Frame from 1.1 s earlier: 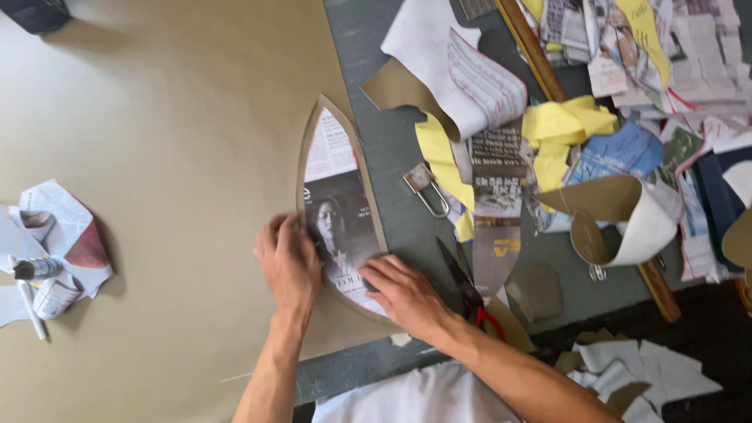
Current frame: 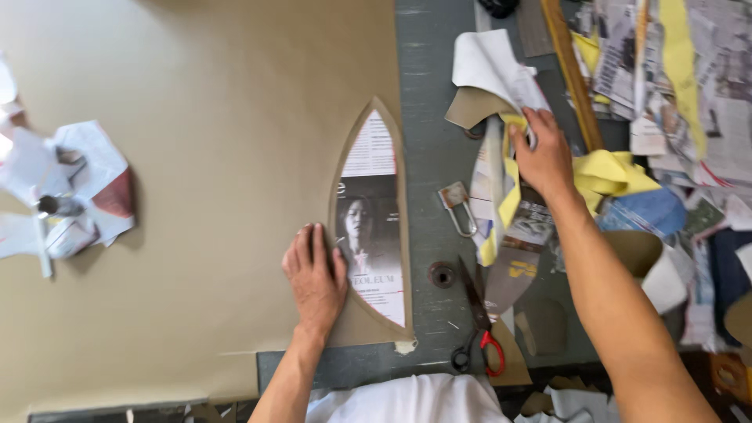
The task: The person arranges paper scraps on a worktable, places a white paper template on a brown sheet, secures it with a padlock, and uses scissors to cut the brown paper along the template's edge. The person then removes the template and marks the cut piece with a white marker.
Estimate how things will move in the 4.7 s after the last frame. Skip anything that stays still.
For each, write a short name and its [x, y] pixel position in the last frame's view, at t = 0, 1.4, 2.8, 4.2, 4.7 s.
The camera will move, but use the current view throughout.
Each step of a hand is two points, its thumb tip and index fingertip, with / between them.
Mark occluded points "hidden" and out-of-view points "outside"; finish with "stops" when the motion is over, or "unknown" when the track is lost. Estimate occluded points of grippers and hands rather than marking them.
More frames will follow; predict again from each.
leaf-shaped newspaper template: [370, 217] [370, 217] [353, 211] [248, 206] [248, 206]
white marker pen: [43, 249] [55, 263] [401, 333] [379, 315] [395, 320]
curled white and brown scrap with printed paper: [496, 80] [480, 114] stops
left hand: [340, 252]/[319, 226] [93, 273]/[72, 269] [329, 230]/[313, 200] [376, 323]/[332, 258] [377, 327]/[332, 260]
right hand: [513, 138]/[531, 114] [432, 241]/[426, 221] [390, 307]/[382, 295] [373, 296]/[362, 285] [382, 297]/[377, 289]

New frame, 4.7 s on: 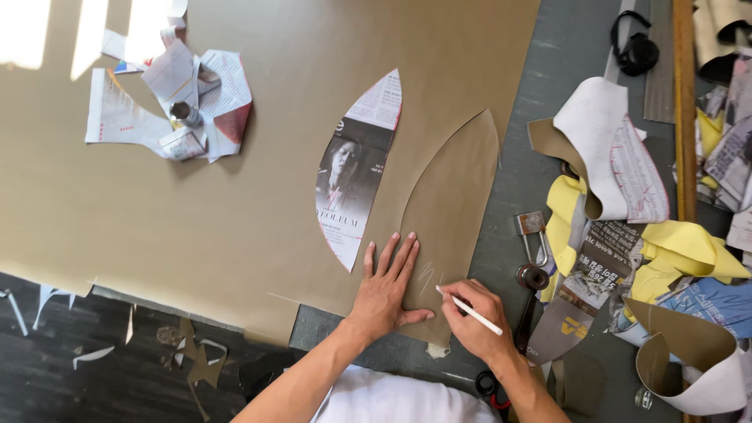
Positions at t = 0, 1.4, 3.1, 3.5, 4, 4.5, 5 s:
leaf-shaped brown piece with white backing: [449, 217] [449, 217] [444, 216] [439, 268] [371, 258] [377, 240] [386, 233]
white marker pen: [470, 311] [491, 345] outside [478, 295] [433, 255] [424, 299] [430, 279]
left hand: [430, 319]/[412, 241] [348, 197]/[345, 158] [419, 293]/[419, 277] [385, 313]/[410, 299] [363, 202]/[355, 156] [350, 252]/[353, 234] [355, 242]/[359, 210]
right hand: [448, 292]/[445, 283] [475, 322]/[474, 306] outside [461, 298]/[448, 266] [404, 228]/[401, 223] [401, 275]/[420, 259] [404, 269]/[427, 249]

